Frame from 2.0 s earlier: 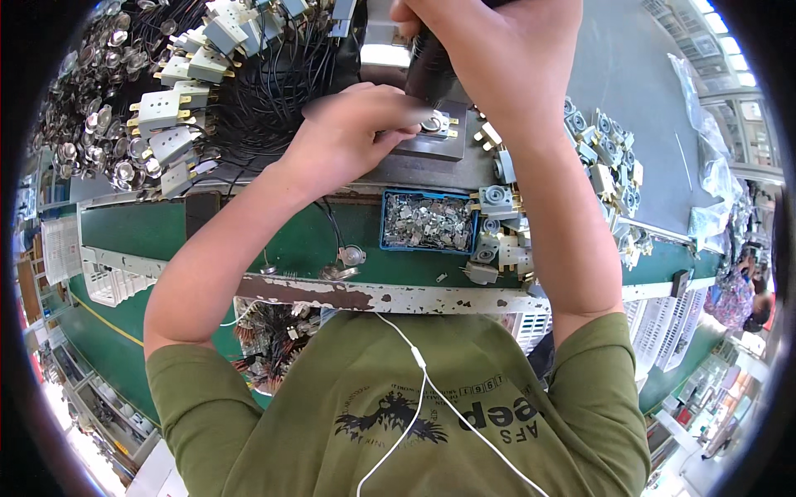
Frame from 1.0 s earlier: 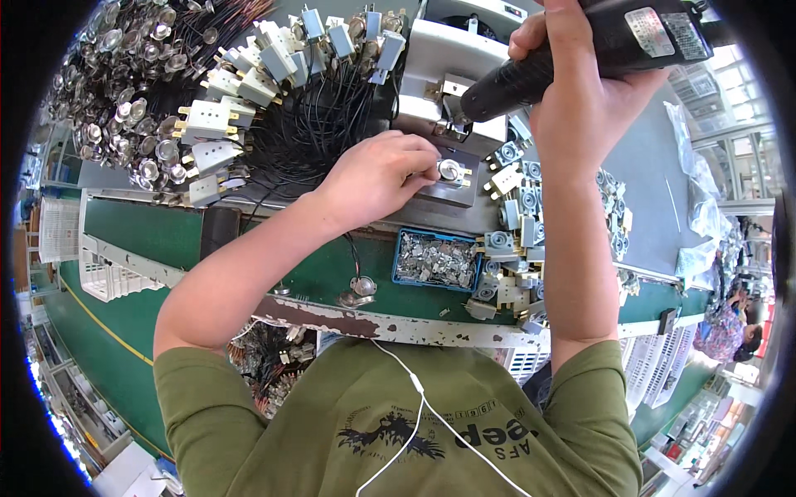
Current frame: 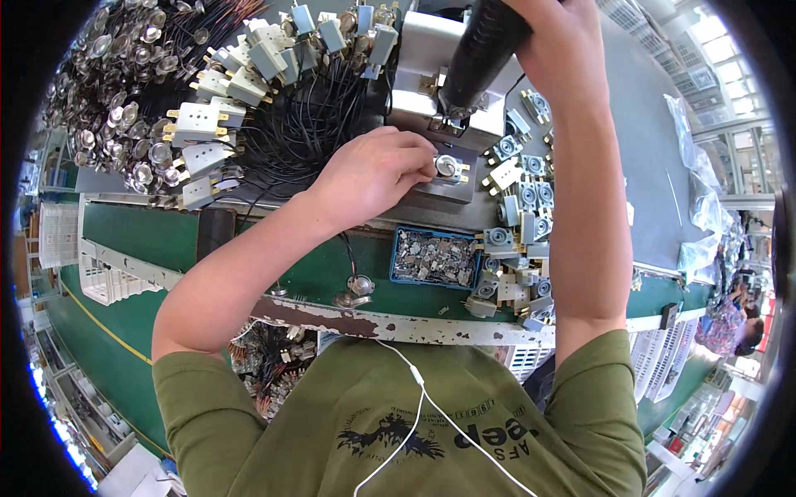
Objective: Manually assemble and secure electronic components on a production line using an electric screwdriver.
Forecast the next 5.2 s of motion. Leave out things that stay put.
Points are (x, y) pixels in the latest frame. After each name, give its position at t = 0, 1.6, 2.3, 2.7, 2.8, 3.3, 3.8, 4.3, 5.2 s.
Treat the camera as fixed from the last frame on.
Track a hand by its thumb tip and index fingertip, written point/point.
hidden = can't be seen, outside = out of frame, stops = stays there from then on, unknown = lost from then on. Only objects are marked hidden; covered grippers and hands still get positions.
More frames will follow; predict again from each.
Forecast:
black electric screwdriver: (491, 35) (463, 112) (454, 113) (559, 89) (545, 90) (548, 78) stops
thermostat switch with capsule and brass terminals: (448, 168) (449, 168) (448, 167) (446, 185) (446, 182) (203, 168) (209, 174) stops
left hand: (424, 177)/(424, 170) (425, 172)/(418, 150) (422, 178)/(414, 157) (431, 194)/(452, 176) (428, 193)/(447, 175) (200, 189)/(193, 156) (278, 280)/(290, 270) (298, 303)/(307, 293) (347, 212)/(362, 191)
right hand: outside (424, 39)/outside (423, 48)/outside (561, 1)/outside (564, 2)/(614, 2) (441, 188)/(415, 166) (511, 155)/(507, 136) (544, 33)/(564, 8) (539, 179)/(514, 159)

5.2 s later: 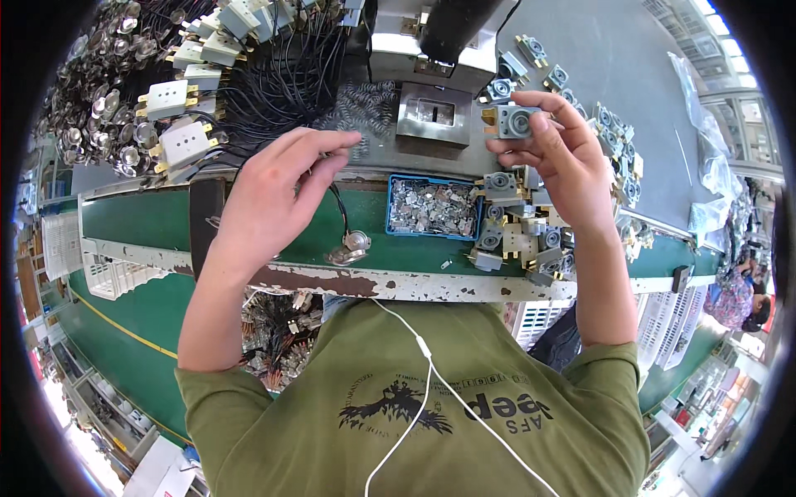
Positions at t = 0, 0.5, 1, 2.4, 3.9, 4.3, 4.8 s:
thermostat switch body with brass terminals: (516, 122) (444, 115) (437, 110) stops
round metal capsule on black lead: hidden hidden (345, 256) (427, 172) (495, 186) (496, 164) (481, 150)
round metal capsule on black lead: hidden hidden (308, 258) (334, 257) stops
left hand: (332, 163)/(347, 140) (310, 205)/(324, 175) (280, 204)/(295, 191) (361, 103)/(371, 79) (437, 131)/(438, 109) (405, 166)/(420, 152) (396, 154)/(414, 140)
right hand: (537, 115)/(509, 97) (454, 129)/(449, 97) (397, 188)/(392, 170) (454, 180)/(430, 158) (484, 208)/(494, 173) (482, 176)/(479, 148) (483, 154)/(461, 135)

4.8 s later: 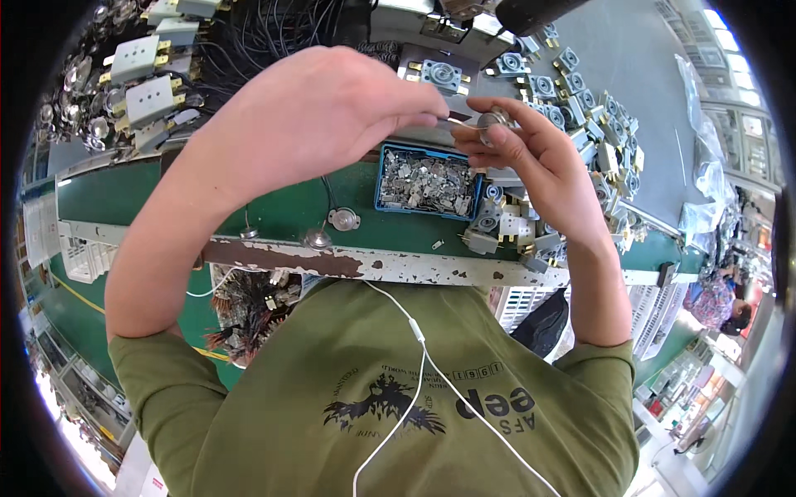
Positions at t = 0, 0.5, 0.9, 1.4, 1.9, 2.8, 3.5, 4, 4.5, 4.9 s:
black electric screwdriver: (535, 12) (535, 12) (535, 12) (535, 12) (535, 12) (535, 12) outside outside outside outside
thermostat switch body with brass terminals: (440, 76) (440, 76) (440, 76) (440, 76) (440, 76) (443, 83) (446, 84) (447, 90) stops
round metal capsule on black lead: (495, 125) (497, 108) (489, 113) (449, 135) (451, 125) (442, 76) (444, 77) (444, 82) stops
left hand: (396, 122)/(417, 107) (414, 107)/(418, 97) (396, 117)/(406, 113) (412, 144)/(387, 129) (411, 150)/(398, 130) (421, 89)/(436, 66) (422, 87)/(437, 63) (413, 88)/(440, 73) (422, 90)/(445, 74) (414, 86)/(442, 78)
right hand: (492, 130)/(466, 108) (505, 107)/(490, 79) (494, 110)/(470, 95) (453, 160)/(443, 116) (454, 147)/(437, 108) (692, 62)/(691, 21) unknown

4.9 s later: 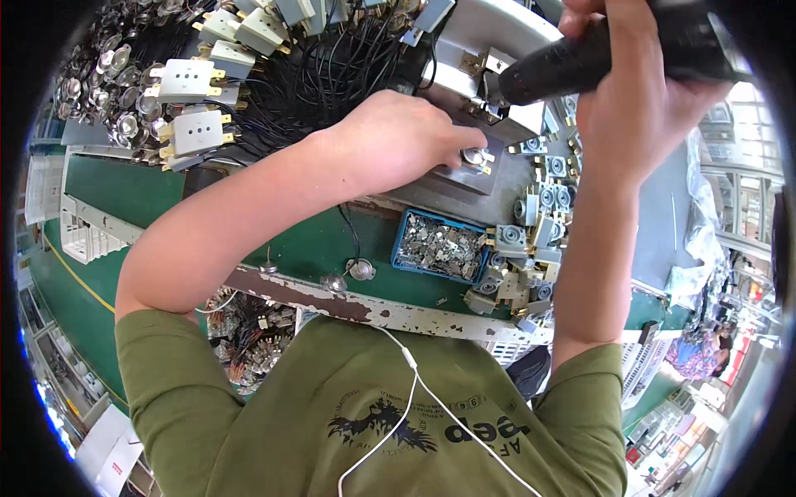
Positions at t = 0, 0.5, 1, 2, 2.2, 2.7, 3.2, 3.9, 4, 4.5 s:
black electric screwdriver: (616, 52) (620, 131) (603, 125) (602, 144) (595, 145) (665, 119) (607, 51) (577, 117) (580, 120) (546, 108)
left hand: (443, 153)/(468, 147) (451, 159)/(466, 137) (447, 156)/(462, 135) (454, 167)/(476, 146) (429, 246)/(436, 241) (439, 255)/(450, 246) (430, 250)/(438, 245) (445, 159)/(442, 149) (444, 158)/(441, 148) (434, 150)/(439, 146)
right hand: outside (635, 63)/(632, 53) (594, 51)/(606, 47) (642, 130)/(660, 121) (641, 132)/(661, 124) (724, 72)/(725, 69) outside (582, 24)/(659, 19) (574, 28)/(656, 20) (543, 27)/(643, 9)

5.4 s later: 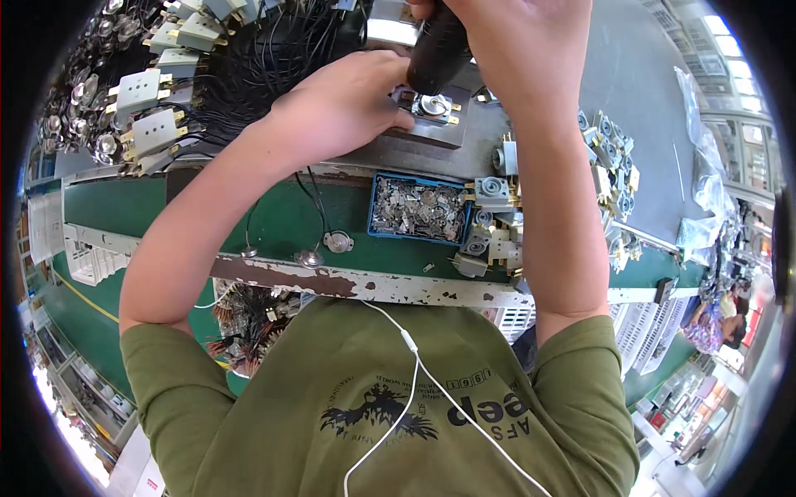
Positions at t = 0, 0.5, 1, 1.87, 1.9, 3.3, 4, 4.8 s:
black electric screwdriver: (445, 37) (449, 46) (442, 49) (564, 10) stops
thermostat switch body with brass terminals: (433, 108) (436, 108) (437, 108) outside outside hidden hidden hidden
thermostat switch body with brass terminals: hidden hidden hidden hidden hidden (547, 53) (478, 117) (426, 103)
left hand: (412, 118)/(409, 82) (408, 117)/(404, 93) (409, 116)/(401, 97) (266, 26)/outside (209, 10)/outside (169, 44)/(170, 22) (330, 152)/(334, 140) (334, 114)/(342, 97)
right hand: outside outside outside (599, 56)/(721, 64) (595, 76)/(713, 72) (539, 52)/(547, 35) (485, 145)/(491, 97) (442, 121)/(428, 86)

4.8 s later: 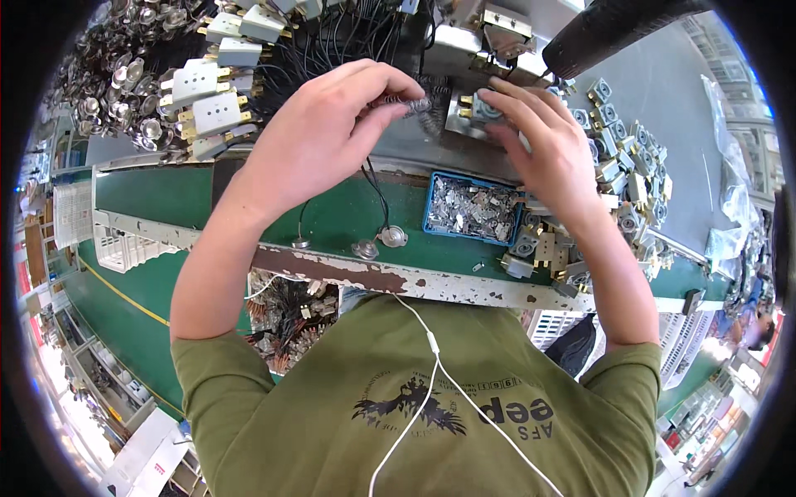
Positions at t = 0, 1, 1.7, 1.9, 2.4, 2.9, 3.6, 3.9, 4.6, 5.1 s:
tangled coil springs: (410, 106) hidden (420, 110) (420, 92) (417, 93) (417, 103) (424, 97) (419, 82) (391, 94) hidden
round metal capsule on black lead: (364, 248) (364, 248) (364, 248) (364, 248) (364, 248) (364, 248) (364, 248) (364, 248) (364, 248) (472, 176)
left hand: (397, 112)/(405, 96) (396, 148)/(408, 134) (411, 116)/(413, 97) (412, 98)/(413, 82) (399, 99)/(402, 78) (405, 106)/(425, 66) (415, 100)/(413, 82) (407, 90)/(412, 59) (387, 93)/(391, 81) (394, 81)/(399, 63)
right hand: (496, 125)/(485, 91) (375, 52)/(374, 12) (455, 114)/(440, 70) (426, 115)/(424, 76) (443, 109)/(442, 80) (432, 106)/(437, 90) (431, 116)/(433, 76) (436, 100)/(431, 80) (435, 73)/(427, 87) (450, 185)/(433, 155)

